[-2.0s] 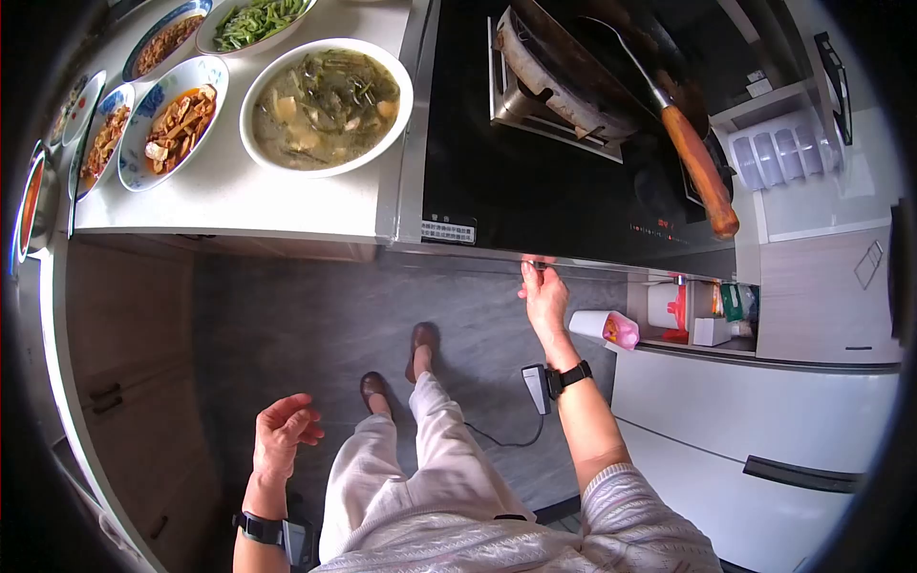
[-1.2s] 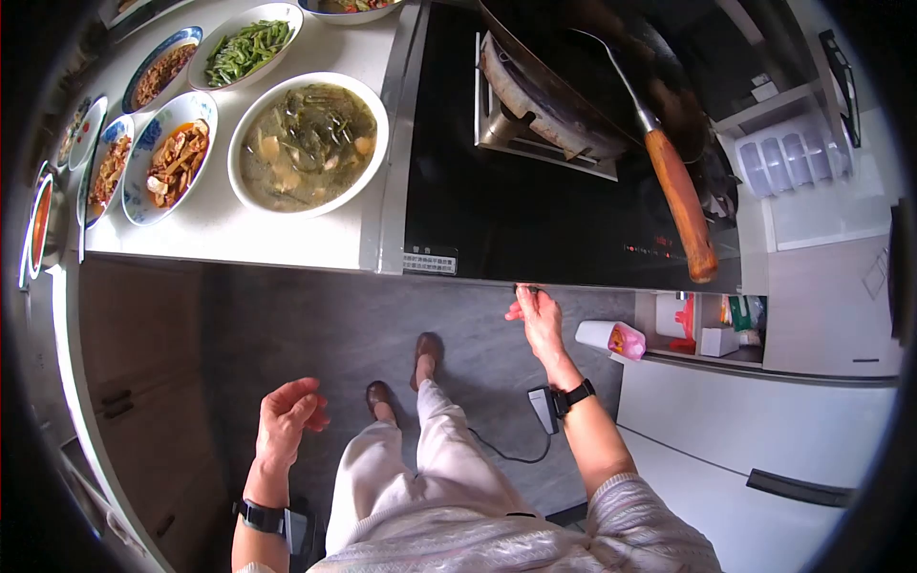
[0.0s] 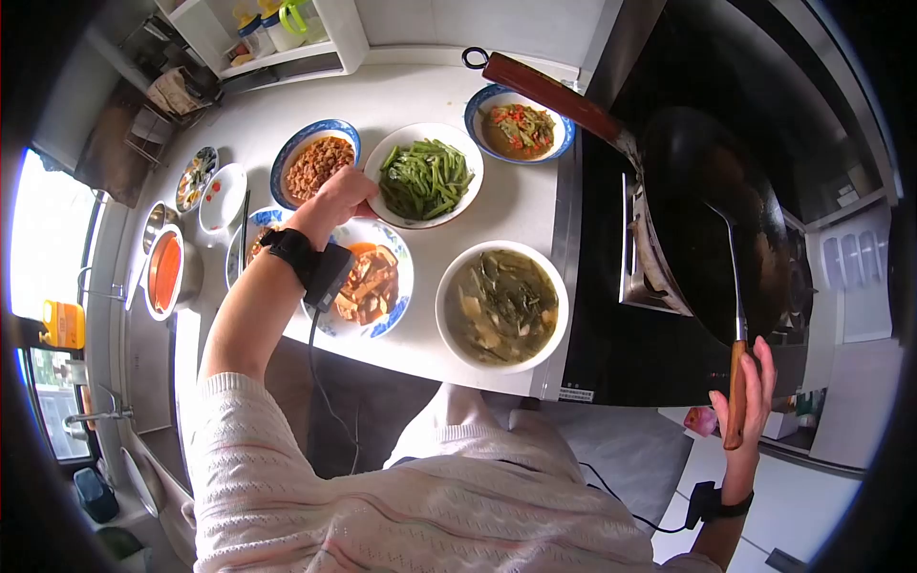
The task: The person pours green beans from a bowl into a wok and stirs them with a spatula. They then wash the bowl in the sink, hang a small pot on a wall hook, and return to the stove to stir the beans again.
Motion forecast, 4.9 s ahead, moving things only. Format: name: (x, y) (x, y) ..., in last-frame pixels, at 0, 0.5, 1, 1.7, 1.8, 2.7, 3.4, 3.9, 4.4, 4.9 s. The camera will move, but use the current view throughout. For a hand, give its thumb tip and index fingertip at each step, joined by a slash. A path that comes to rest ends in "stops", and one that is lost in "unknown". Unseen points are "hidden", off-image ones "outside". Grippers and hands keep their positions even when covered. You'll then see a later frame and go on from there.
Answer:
white bowl with dark floral marks: (423, 175) (414, 165) (510, 212) (769, 217) (779, 223) (450, 178) (428, 168) (418, 167) (424, 168) (583, 169)
green beans: (424, 179) (407, 168) (456, 206) (692, 234) (690, 234) (690, 234) (694, 234) (706, 236) (704, 242) (696, 237)
metal spatula with wooden handle: (739, 318) (775, 299) (808, 303) (808, 316) (810, 314) (790, 275) (796, 284) (799, 314) (803, 326) (811, 296)
left hand: (379, 191)/(384, 188) (361, 180)/(377, 168) (405, 257)/(407, 258) (746, 187)/(765, 144) (752, 192)/(774, 153) (398, 216)/(401, 209) (399, 201)/(390, 198) (376, 193)/(377, 182) (383, 189)/(373, 182) (575, 72)/(626, 44)
right hand: (722, 391)/(745, 357) (786, 366)/(801, 345) (842, 351)/(843, 337) (831, 369)/(836, 359) (832, 368)/(837, 358) (833, 335)/(833, 315) (819, 352)/(827, 333) (824, 379)/(831, 361) (831, 391)/(838, 373) (849, 340)/(850, 327)

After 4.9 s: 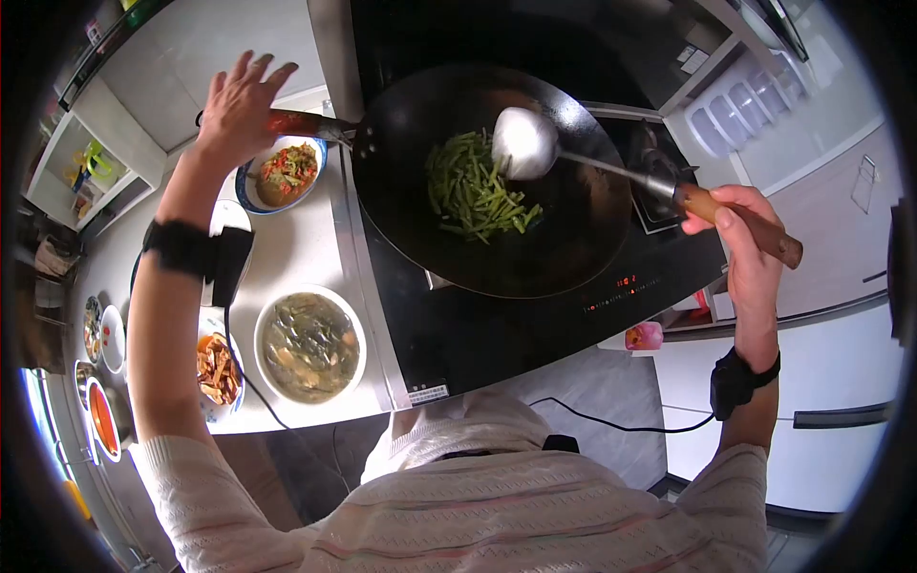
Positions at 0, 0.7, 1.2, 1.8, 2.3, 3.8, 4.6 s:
white bowl with dark floral marks: (232, 222) (232, 222) (232, 222) (232, 222) (232, 222) (201, 260) (162, 386)
metal spatula with wooden handle: (645, 180) (629, 187) (638, 165) (609, 188) (632, 201) (577, 182) (315, 292)
left hand: (260, 116)/(289, 60) (269, 157)/(277, 142) (274, 163)/(283, 146) (275, 157)/(283, 141) (188, 258)/(179, 230) (194, 286)/(198, 273) (186, 398)/(181, 374)
right hand: (719, 209)/(713, 191) (700, 228)/(696, 205) (698, 204)/(696, 182) (693, 245)/(689, 214) (703, 266)/(702, 238) (649, 241)/(649, 213) (336, 296)/(305, 281)

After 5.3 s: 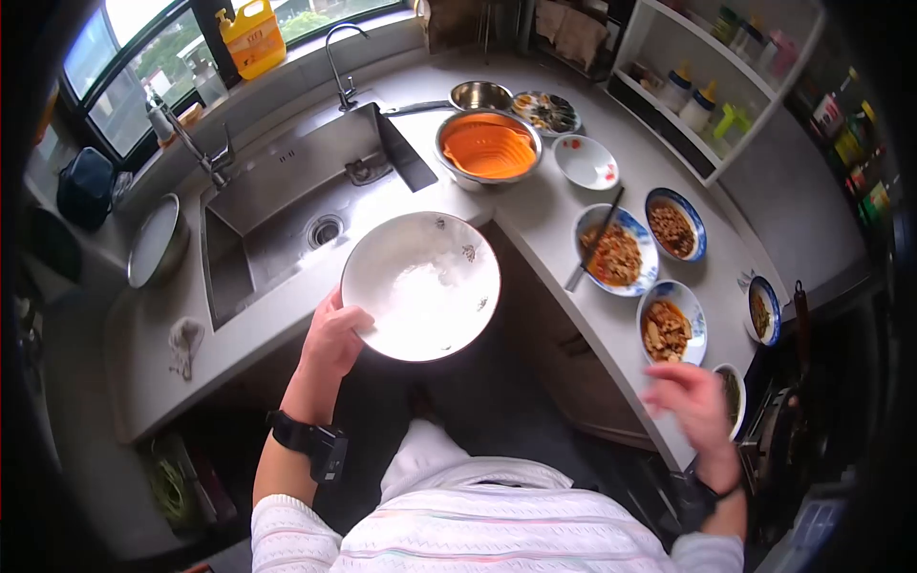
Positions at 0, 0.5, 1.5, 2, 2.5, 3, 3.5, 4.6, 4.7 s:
white bowl with dark floral marks: (421, 285) (347, 134) (377, 46) (384, 44) (384, 44) (387, 43) (629, 207) (826, 484) (831, 487)
left hand: (368, 319)/(377, 276) (310, 159)/(327, 146) (366, 98)/(363, 86) (364, 95)/(364, 95) (352, 84)/(356, 81) (357, 77)/(354, 74) (349, 152)/(357, 149) (448, 168)/(446, 161) (437, 154)/(438, 148)
right hand: (660, 383)/(649, 368) (397, 145)/(391, 154) (407, 57)/(401, 68) (407, 58)/(410, 64) (405, 59)/(409, 65) (422, 65)/(414, 69) (658, 253)/(642, 241) unknown

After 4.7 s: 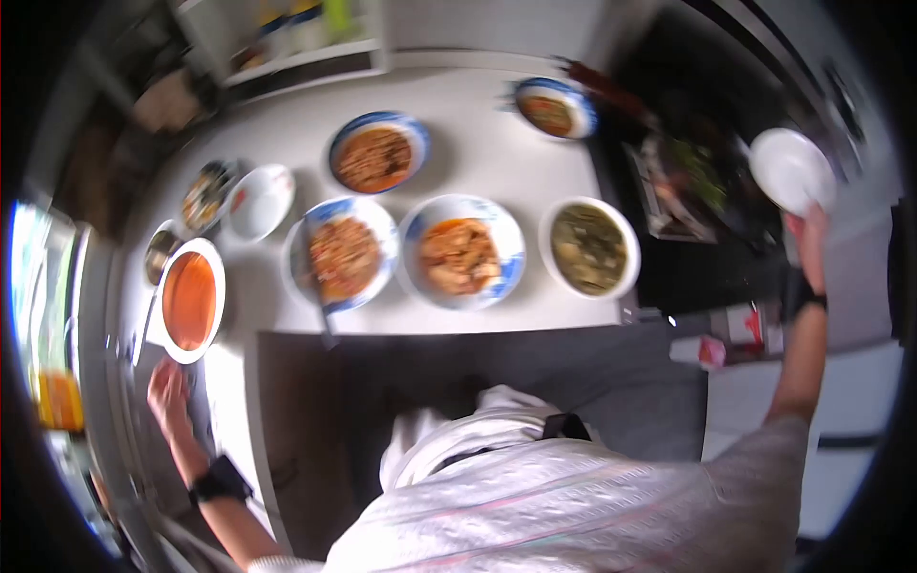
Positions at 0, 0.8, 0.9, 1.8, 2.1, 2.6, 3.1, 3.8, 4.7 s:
white bowl with dark floral marks: (791, 172) (454, 148) (457, 151) (474, 156) hidden hidden hidden (482, 156) (482, 156)
small steel saucepan: (160, 255) (165, 257) (155, 269) (173, 501) (183, 538) outside hidden hidden hidden
left hand: (173, 368)/(170, 359) (153, 332)/(145, 320) (150, 342)/(143, 334) (203, 545)/(192, 532) outside unknown
right hand: (806, 196)/(800, 191) (539, 141)/(526, 158) (534, 141)/(523, 158) (522, 129)/(529, 130) (206, 505)/(173, 486) outside outside outside/(208, 572) (540, 165)/(535, 166)

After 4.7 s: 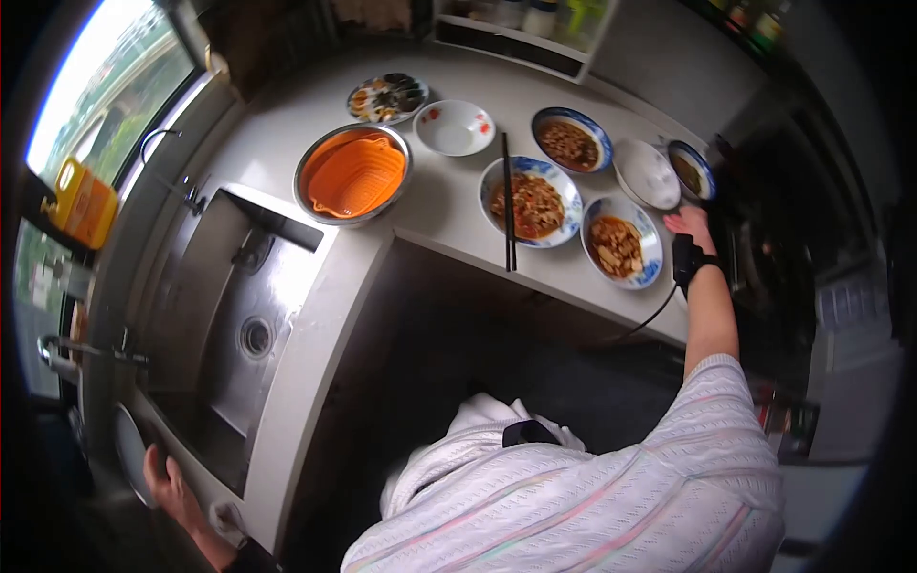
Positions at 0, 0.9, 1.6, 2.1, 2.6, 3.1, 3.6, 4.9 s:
white bowl with dark floral marks: (646, 173) (447, 165) (173, 397) (179, 393) (199, 393) (201, 393) (211, 393) (216, 396)
gray scrubbing cloth: (252, 252) (252, 252) (252, 253) (253, 253) (262, 302) (244, 389) (247, 366) (230, 368)
left hand: (164, 463)/(150, 448) (199, 397)/(200, 381) (159, 427)/(164, 417) (169, 413)/(171, 410) (192, 409)/(189, 410) (182, 408)/(189, 404) stops
right hand: (677, 208)/(672, 207) (503, 192)/(491, 173) (129, 316)/(115, 318) (200, 279)/(192, 276) (226, 312)/(224, 311) (214, 395)/(215, 393) (215, 380)/(218, 378) (194, 373)/(189, 364)

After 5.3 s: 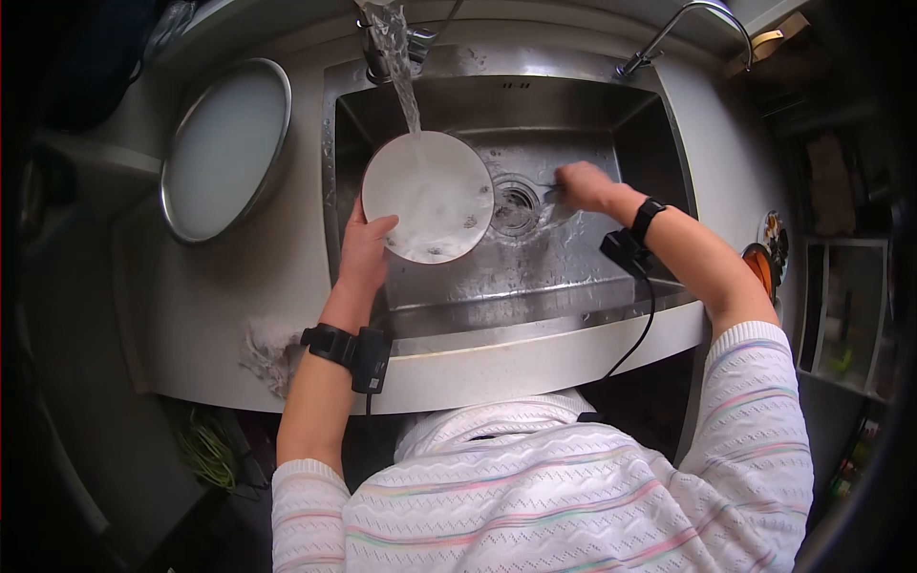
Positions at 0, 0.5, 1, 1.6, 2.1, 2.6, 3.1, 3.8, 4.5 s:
white bowl with dark floral marks: (427, 196) (444, 194) (424, 199) (298, 226) (326, 234) (588, 335) (630, 444) (590, 364) (580, 323)
gray scrubbing cloth: (560, 196) (595, 110) (517, 142) stops
off-white dish rag: (272, 354) (272, 354) (272, 354) (280, 373) (405, 349) (671, 374) (631, 366) (508, 283) (460, 277)
left hand: (395, 219)/(383, 182) (414, 221)/(402, 171) (389, 219)/(388, 166) (257, 249)/(251, 184) (300, 297)/(314, 263) (558, 394)/(576, 362) (575, 450)/(603, 415) (543, 358)/(558, 327) (438, 326)/(435, 294)
right hand: (557, 196)/(562, 188) (578, 83)/(584, 75) (457, 28)/(453, 17) (312, 379)/(286, 366) (413, 355)/(407, 344) (672, 399)/(687, 380) (695, 367)/(677, 352) (645, 378)/(631, 348) (614, 370)/(619, 320)

